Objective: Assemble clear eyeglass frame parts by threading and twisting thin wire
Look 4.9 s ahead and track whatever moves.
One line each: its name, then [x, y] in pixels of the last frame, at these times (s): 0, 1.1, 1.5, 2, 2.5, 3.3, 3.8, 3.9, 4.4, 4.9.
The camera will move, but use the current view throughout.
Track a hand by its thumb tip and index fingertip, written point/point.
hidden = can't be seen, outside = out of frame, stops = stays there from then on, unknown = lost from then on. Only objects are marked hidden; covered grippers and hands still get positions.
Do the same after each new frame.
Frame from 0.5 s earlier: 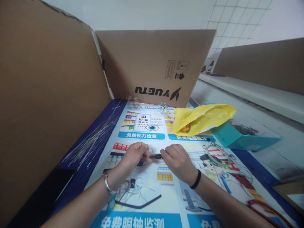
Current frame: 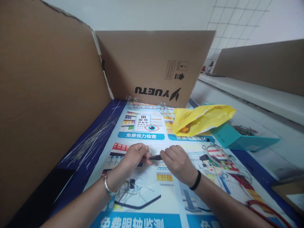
black needle-nose pliers with yellow grips: [161, 157] [157, 161] [156, 162] [156, 162] [158, 162] [163, 156] [163, 156] [164, 153] stops
left hand: [150, 147]/[148, 151] [152, 149]/[150, 155] [155, 152]/[148, 159] [156, 153]/[148, 160] [151, 150]/[151, 155] [149, 147]/[151, 151] [148, 146]/[150, 149] [145, 146]/[147, 146] [145, 150]/[145, 151] [145, 149]/[144, 150]
right hand: [164, 156]/[162, 154] [162, 159]/[157, 155] [160, 160]/[156, 157] [159, 161]/[157, 158] [162, 161]/[161, 164] [161, 158]/[163, 160] [162, 157]/[164, 158] [163, 154]/[166, 156] [166, 153]/[166, 153] [164, 152]/[165, 154]

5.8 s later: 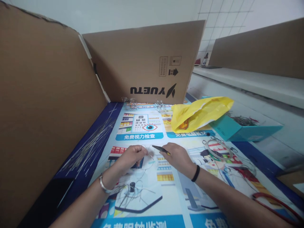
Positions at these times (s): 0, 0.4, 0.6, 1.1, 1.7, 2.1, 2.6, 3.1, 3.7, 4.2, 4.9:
black needle-nose pliers with yellow grips: [164, 150] [162, 152] [161, 154] [160, 154] [160, 154] [159, 154] [159, 153] [160, 153] [160, 154] [160, 153] [164, 151]

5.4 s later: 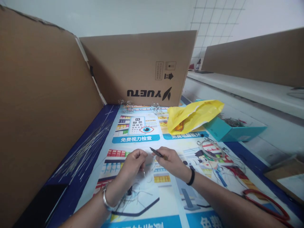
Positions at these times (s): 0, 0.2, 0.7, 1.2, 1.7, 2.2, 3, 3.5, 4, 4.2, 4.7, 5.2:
left hand: [147, 154]/[146, 159] [149, 155]/[147, 159] [153, 158]/[150, 160] [151, 155]/[148, 161] [149, 155]/[146, 160] [149, 154]/[147, 159] [151, 157]/[150, 161] [148, 155]/[146, 159] [148, 158]/[147, 161] [147, 158]/[146, 160] [146, 158]/[144, 159] [149, 157]/[150, 160]

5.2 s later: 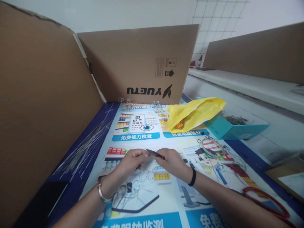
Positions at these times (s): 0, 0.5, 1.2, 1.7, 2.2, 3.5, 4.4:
black needle-nose pliers with yellow grips: [157, 155] [158, 155] [158, 155] [157, 156] [160, 148] [156, 163] [159, 153]
bent thin wire frame piece: [149, 160] [148, 159] [146, 159] [146, 160] [147, 157] [145, 169] [147, 158]
left hand: [149, 155]/[150, 158] [148, 154]/[147, 158] [145, 155]/[145, 160] [146, 156]/[145, 160] [146, 155]/[145, 160] [144, 169]/[145, 172] [146, 155]/[146, 159]
right hand: [156, 157]/[160, 162] [157, 156]/[160, 161] [159, 156]/[160, 157] [159, 158]/[160, 159] [157, 151]/[156, 152] [153, 168]/[159, 163] [157, 156]/[161, 155]

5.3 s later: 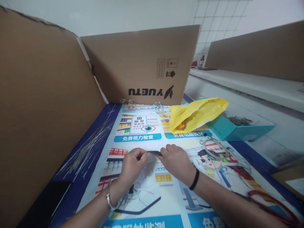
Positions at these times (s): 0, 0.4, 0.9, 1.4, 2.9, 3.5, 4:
black needle-nose pliers with yellow grips: [160, 154] [159, 155] [161, 151] [160, 154] [159, 164] [157, 169] [156, 171]
bent thin wire frame piece: [148, 156] [147, 159] [146, 156] [147, 155] [146, 165] [144, 174] [144, 175]
left hand: [145, 155]/[147, 158] [145, 153]/[147, 156] [144, 152]/[145, 155] [144, 152]/[146, 155] [146, 156]/[147, 158] [147, 162]/[149, 166] [149, 165]/[149, 168]
right hand: [159, 157]/[163, 155] [157, 158]/[163, 156] [158, 154]/[163, 155] [158, 156]/[162, 155] [154, 168]/[155, 167] [152, 175]/[155, 174] [152, 175]/[155, 174]

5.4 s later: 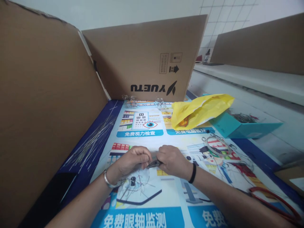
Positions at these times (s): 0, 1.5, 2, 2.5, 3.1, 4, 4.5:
black needle-nose pliers with yellow grips: [157, 163] [162, 152] [161, 151] [162, 150] [161, 150] [148, 174] [151, 168]
bent thin wire frame piece: [147, 168] [150, 153] [149, 151] [148, 151] [148, 153] [142, 145] [146, 147]
left hand: [150, 157]/[150, 161] [149, 146]/[148, 149] [146, 148]/[145, 146] [146, 148]/[146, 148] [145, 142]/[146, 148] [139, 139]/[141, 144] [144, 143]/[146, 147]
right hand: [158, 161]/[161, 162] [161, 153]/[164, 154] [162, 152]/[164, 153] [162, 151]/[165, 152] [161, 152]/[164, 151] [147, 179]/[154, 174] [151, 172]/[155, 162]

